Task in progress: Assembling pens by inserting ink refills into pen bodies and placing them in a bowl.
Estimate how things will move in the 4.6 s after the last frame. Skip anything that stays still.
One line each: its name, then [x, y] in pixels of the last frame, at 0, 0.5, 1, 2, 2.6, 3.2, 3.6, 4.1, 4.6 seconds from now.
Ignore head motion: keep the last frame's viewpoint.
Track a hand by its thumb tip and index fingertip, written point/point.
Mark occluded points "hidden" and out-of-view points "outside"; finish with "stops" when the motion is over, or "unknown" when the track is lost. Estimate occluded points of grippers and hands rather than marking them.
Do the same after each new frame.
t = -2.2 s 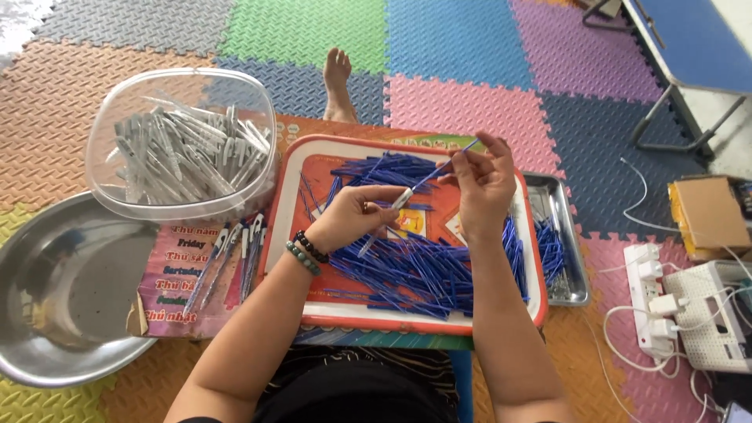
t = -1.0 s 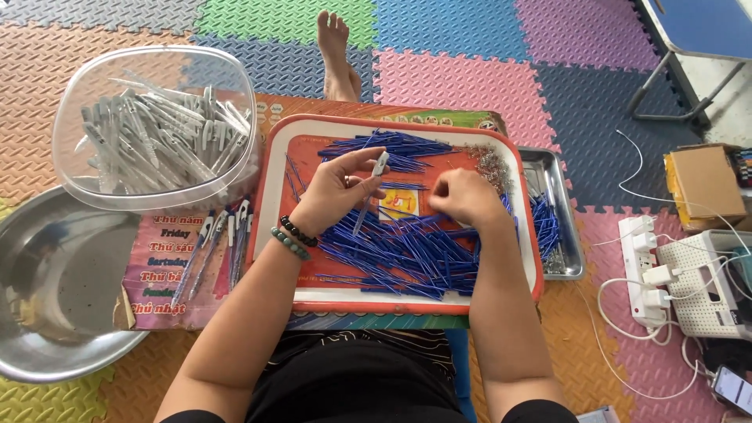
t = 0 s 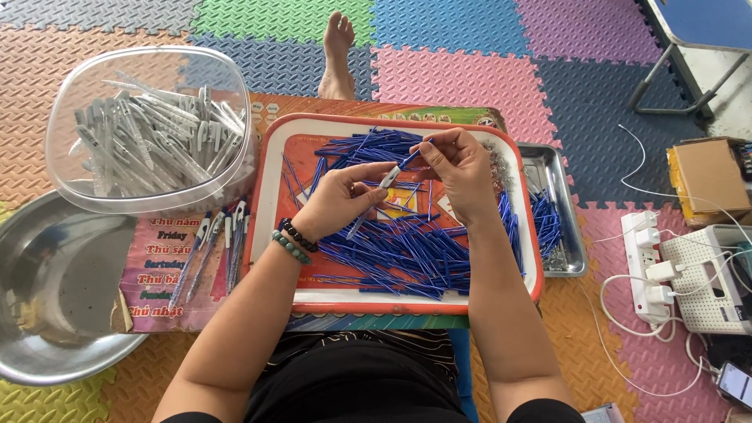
clear pen body with white clip: [375, 200] [374, 191] [371, 185] [374, 184] [373, 183] [295, 168] [206, 239] hidden hidden
left hand: [382, 194]/[390, 165] [379, 184]/[387, 164] [373, 186]/[385, 158] [373, 188]/[385, 156] [371, 185]/[385, 157] [303, 168]/[304, 140] [208, 245]/[203, 220] [223, 225]/[218, 209] [147, 109]/[134, 106]
right hand: [427, 143]/[428, 141] [415, 148]/[420, 144] [417, 147]/[411, 148] [403, 155]/[408, 172] [405, 161]/[401, 160] [459, 151]/[459, 152] [456, 156]/[459, 150] [452, 161]/[457, 162] [450, 156]/[450, 149]

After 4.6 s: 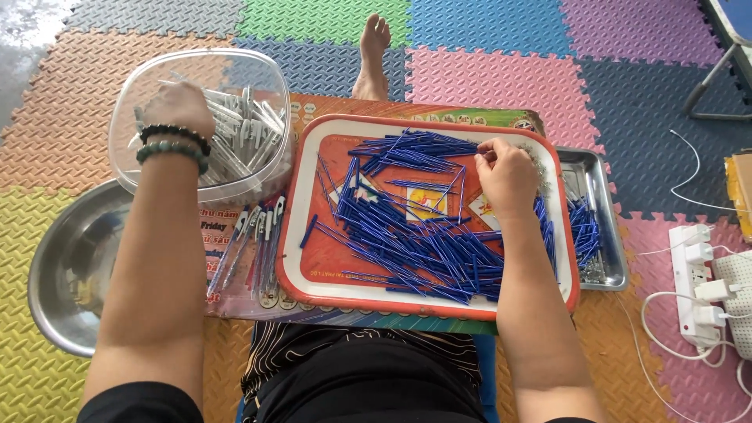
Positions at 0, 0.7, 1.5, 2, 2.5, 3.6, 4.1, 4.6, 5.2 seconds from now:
clear pen body with white clip: hidden [200, 49] [412, 188] [411, 188] [409, 184] [416, 215] [414, 205] [410, 196] [411, 199]
blue ink refill: hidden hidden hidden hidden hidden [466, 154] [436, 162] hidden hidden
left hand: [193, 110]/[182, 107] [215, 50]/[176, 15] [420, 176]/[429, 158] [418, 175]/[428, 157] [416, 169]/[425, 151] [424, 201]/[438, 176] [420, 189]/[432, 163] [414, 177]/[423, 147] [417, 181]/[425, 153]
right hand: [482, 158]/[482, 151] [468, 149]/[469, 141] [445, 145]/[454, 143] [444, 147]/[453, 145] [457, 142]/[462, 142] [497, 126]/[498, 115] [437, 158]/[443, 152] [454, 222]/[457, 212] [452, 226]/[452, 218]

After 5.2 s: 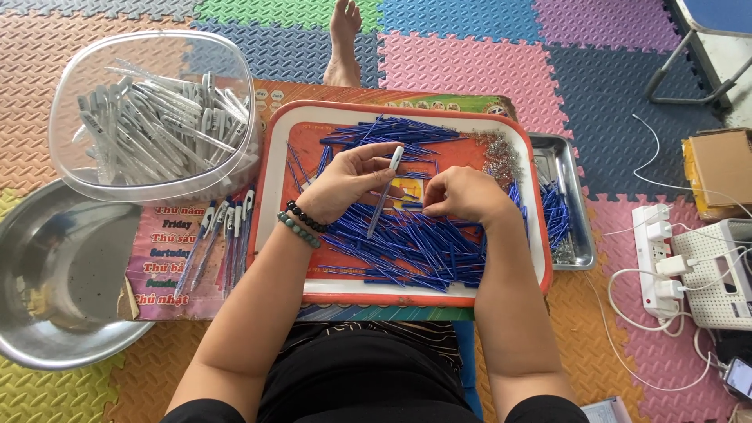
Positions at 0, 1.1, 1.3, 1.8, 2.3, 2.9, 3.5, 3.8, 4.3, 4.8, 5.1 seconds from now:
clear pen body with white clip: [385, 190] [381, 179] [382, 176] [385, 184] [383, 180] [381, 178] [382, 175] [383, 175] [384, 176] [383, 176] [387, 184]
blue pen plunger: [416, 206] [483, 103] [453, 117] [422, 146] [427, 152] [423, 146] [419, 145] [416, 149] [416, 148] hidden hidden
left hand: [391, 173]/[399, 144] [381, 158]/[384, 136] [382, 157]/[385, 135] [390, 170]/[397, 152] [390, 172]/[400, 161] [387, 165]/[398, 160] [385, 163]/[397, 158] [385, 163]/[397, 158] [386, 162]/[397, 157] [384, 161]/[394, 158] [387, 167]/[400, 158]
right hand: [427, 217]/[428, 209] [491, 115]/[489, 108] [465, 122]/[465, 114] [437, 129]/[428, 137] [429, 135]/[420, 148] [434, 135]/[427, 127] [428, 136]/[419, 134] [419, 144]/[413, 144] [418, 142]/[418, 152] [418, 144]/[410, 145] [419, 141]/[411, 138]

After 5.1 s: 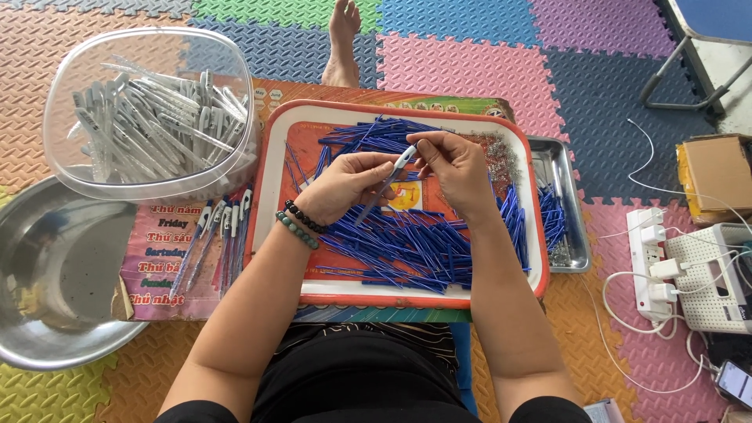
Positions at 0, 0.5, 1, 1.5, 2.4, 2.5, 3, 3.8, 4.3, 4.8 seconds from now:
clear pen body with white clip: [387, 184] [388, 184] [382, 175] [355, 155] hidden hidden hidden hidden hidden hidden
clear pen body with white clip: hidden hidden hidden hidden hidden hidden hidden [375, 143] [384, 175] [380, 169]
left hand: [387, 167]/[400, 159] [388, 171]/[399, 155] [384, 164]/[395, 151] [353, 154]/[356, 131] [202, 206]/[200, 186] [182, 169]/[177, 148] [207, 125]/[191, 132] [372, 135]/[368, 111] [387, 168]/[387, 141] [382, 165]/[381, 136]
right hand: [420, 142]/[411, 139] [417, 141]/[413, 135] [423, 135]/[419, 129] [442, 136]/[442, 133] [474, 189]/[479, 182] [477, 189]/[482, 186] [470, 176]/[472, 172] [454, 184]/[455, 182] [449, 186]/[446, 178] [477, 174]/[475, 170]

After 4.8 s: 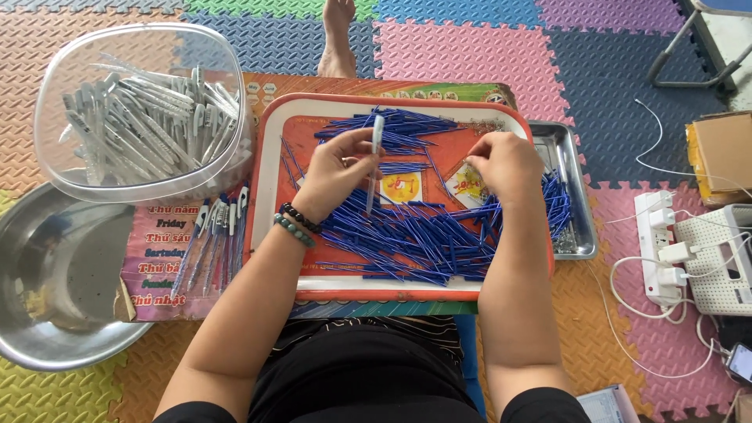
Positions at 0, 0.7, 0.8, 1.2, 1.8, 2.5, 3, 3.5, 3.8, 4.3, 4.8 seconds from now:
clear pen body with white clip: [374, 162] [382, 176] [387, 182] [388, 183] [389, 184] [386, 179] [387, 183] [391, 193] [391, 185] [375, 153] [375, 152]
blue ink refill: hidden hidden hidden hidden hidden [416, 158] [432, 121] [445, 120] [417, 135] hidden hidden
left hand: [375, 157]/[374, 129] [381, 170]/[386, 142] [388, 177]/[395, 149] [387, 179]/[395, 149] [390, 183]/[399, 153] [387, 175]/[394, 146] [387, 181]/[396, 152] [393, 193]/[406, 163] [390, 185]/[402, 156] [371, 151]/[374, 122] [368, 149]/[367, 116]
right hand: [474, 164]/[472, 160] [459, 148]/[459, 148] [443, 124]/[447, 122] [431, 132]/[432, 128] [419, 132]/[427, 124] [430, 166]/[432, 153] [438, 139]/[444, 100] [456, 115]/[478, 79] [424, 134]/[431, 116] [429, 210]/[425, 204] [428, 208]/[427, 201]

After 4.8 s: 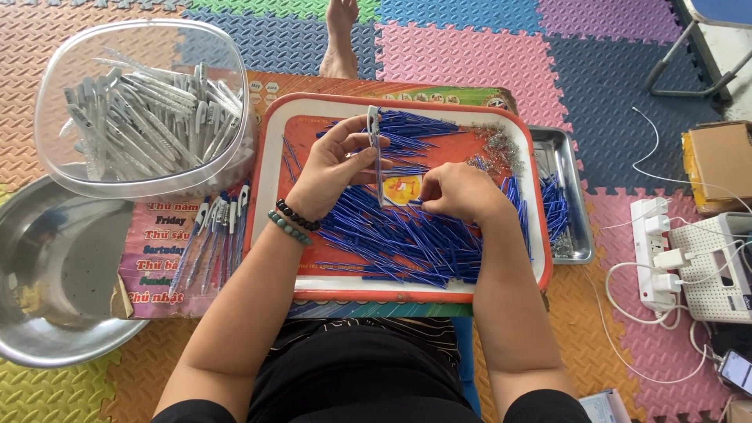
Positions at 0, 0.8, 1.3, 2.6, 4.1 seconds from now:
clear pen body with white clip: [377, 153] [383, 173] [383, 178] [387, 172] [386, 167]
blue pen plunger: [417, 204] [434, 133] [420, 136] [428, 138] [420, 142]
left hand: [371, 149]/[371, 116] [384, 168]/[390, 138] [386, 175]/[395, 146] stops
right hand: [428, 209]/[427, 203] [424, 136]/[424, 127] [429, 130]/[423, 127] [440, 124]/[433, 115] [420, 135]/[419, 146]

